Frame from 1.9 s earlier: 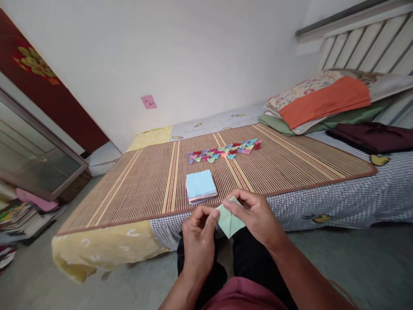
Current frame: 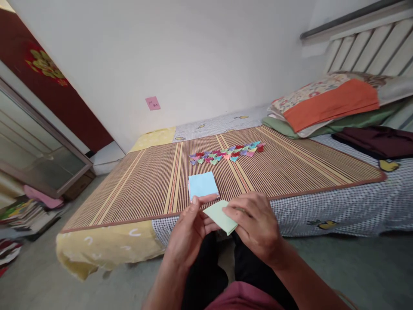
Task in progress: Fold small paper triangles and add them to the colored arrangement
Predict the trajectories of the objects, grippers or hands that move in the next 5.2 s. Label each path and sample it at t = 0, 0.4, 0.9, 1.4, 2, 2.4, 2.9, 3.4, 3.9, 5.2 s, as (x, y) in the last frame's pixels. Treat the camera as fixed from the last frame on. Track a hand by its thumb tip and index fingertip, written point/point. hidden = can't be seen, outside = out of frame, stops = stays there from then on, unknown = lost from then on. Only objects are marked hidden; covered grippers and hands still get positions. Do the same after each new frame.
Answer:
light green origami paper: (221, 216) (213, 213) (215, 208) (213, 212) (215, 212) (215, 212) (214, 211) (221, 220) (221, 224) (218, 210)
left hand: (201, 199)/(216, 198) (206, 203)/(213, 202) (217, 212)/(216, 214) (220, 214)/(218, 220) (221, 214)/(212, 222) (221, 213)/(209, 221) (220, 211)/(210, 205) (222, 216)/(221, 223) (227, 223)/(219, 227) (217, 209)/(213, 215)
right hand: (234, 211)/(224, 213) (224, 216)/(214, 214) (219, 210)/(225, 220) (220, 210)/(225, 219) (222, 209)/(230, 220) (223, 208)/(230, 219) (222, 206)/(230, 217) (223, 215)/(232, 225) (224, 217)/(233, 226) (226, 204)/(221, 211)

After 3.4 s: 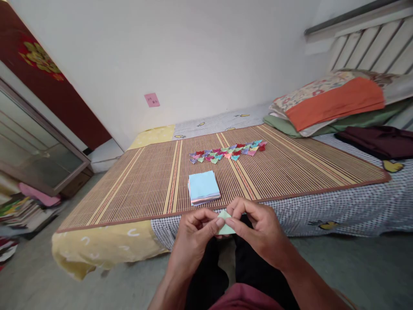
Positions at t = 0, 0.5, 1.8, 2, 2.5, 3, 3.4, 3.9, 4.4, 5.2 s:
light green origami paper: (225, 223) (225, 227) (222, 212) (223, 212) (235, 228) (230, 219) (235, 217) (231, 225) (226, 214) (233, 219)
left hand: (227, 218)/(225, 226) (231, 227)/(223, 230) (221, 211)/(216, 217) (222, 210)/(216, 219) (239, 221)/(231, 231) (242, 225)/(237, 232) (235, 218)/(244, 231) (243, 229)/(235, 232) (226, 214)/(221, 223) (229, 212)/(226, 223)
right hand: (228, 217)/(237, 228) (229, 220)/(238, 229) (231, 205)/(225, 213) (235, 207)/(226, 210) (230, 215)/(230, 221) (238, 204)/(237, 213) (239, 202)/(238, 209) (228, 214)/(232, 223) (230, 214)/(231, 220) (238, 204)/(238, 216)

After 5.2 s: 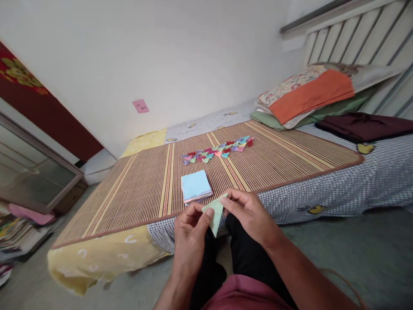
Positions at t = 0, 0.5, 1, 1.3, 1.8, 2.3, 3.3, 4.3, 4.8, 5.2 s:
light green origami paper: (216, 213) (223, 214) (224, 211) (223, 212) (224, 213) (216, 208) (209, 203) (213, 212) (208, 213) (209, 213)
left hand: (212, 207)/(211, 217) (218, 208)/(220, 218) (220, 208)/(222, 221) (218, 205)/(219, 222) (219, 205)/(220, 221) (210, 201)/(211, 214) (206, 201)/(206, 205) (208, 202)/(214, 203) (204, 201)/(208, 203) (206, 202)/(208, 206)
right hand: (220, 198)/(222, 210) (227, 191)/(232, 209) (221, 205)/(226, 208) (219, 209)/(226, 209) (223, 197)/(229, 212) (217, 200)/(227, 214) (217, 212)/(223, 221) (220, 209)/(212, 212) (216, 210)/(207, 208) (215, 211)/(208, 210)

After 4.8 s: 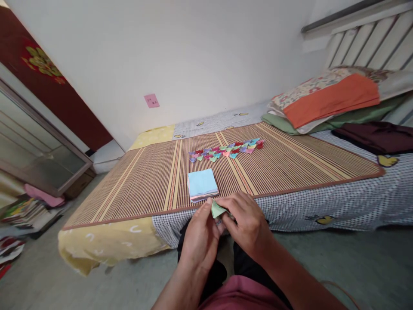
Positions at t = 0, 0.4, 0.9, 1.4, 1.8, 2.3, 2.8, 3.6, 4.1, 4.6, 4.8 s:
light green origami paper: (217, 210) (217, 211) (224, 215) (230, 217) (227, 215) (226, 217) (224, 219) (223, 220) (225, 221) stops
left hand: (215, 198)/(217, 201) (216, 199)/(217, 204) (222, 203)/(224, 206) (225, 204)/(232, 208) (222, 203)/(229, 205) (222, 203)/(231, 211) (221, 202)/(227, 204) (220, 206)/(222, 203) (222, 208)/(223, 208) (223, 208)/(227, 212) (224, 208)/(230, 217)
right hand: (224, 209)/(216, 206) (223, 209)/(216, 207) (224, 204)/(218, 205) (224, 207)/(222, 207) (227, 205)/(223, 208) (226, 206)/(220, 209) (225, 206)/(219, 208) (229, 218)/(216, 209) (231, 213)/(214, 207) (227, 207)/(229, 214) (227, 208)/(228, 214)

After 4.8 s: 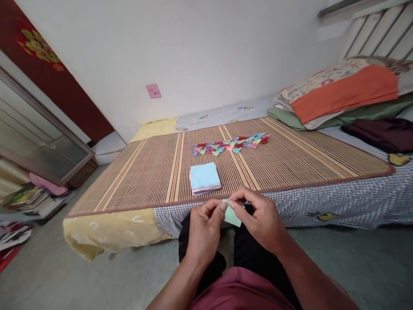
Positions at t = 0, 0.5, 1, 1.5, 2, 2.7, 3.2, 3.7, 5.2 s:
light green origami paper: (232, 214) (237, 223) (220, 200) (217, 197) (218, 196) (225, 201) (230, 206) (221, 200) (227, 206)
left hand: (229, 202)/(235, 210) (236, 207)/(234, 222) (217, 193)/(216, 198) (213, 191)/(213, 194) (214, 193)/(214, 192) (222, 198)/(221, 202) (226, 198)/(226, 207) (219, 193)/(218, 196) (226, 199)/(225, 205)

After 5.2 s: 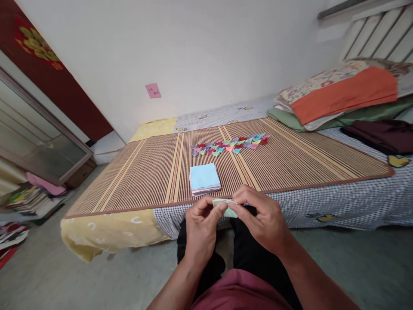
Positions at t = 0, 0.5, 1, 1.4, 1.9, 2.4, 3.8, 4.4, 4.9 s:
light green origami paper: (227, 208) (227, 209) (223, 211) (230, 215) (222, 212) (220, 218) stops
left hand: (226, 201)/(225, 207) (224, 204)/(220, 208) (228, 208)/(222, 215) (227, 208)/(225, 212) (221, 200)/(216, 211) (220, 200)/(216, 212) (219, 204)/(217, 205) (220, 209)/(222, 211) (215, 206)/(217, 211)
right hand: (232, 202)/(235, 213) (231, 203)/(232, 210) (235, 208)/(227, 211) (236, 206)/(232, 212) (232, 205)/(225, 205) (231, 221)/(217, 217) (221, 211)/(221, 220) (221, 210)/(224, 217) (222, 207)/(225, 212)

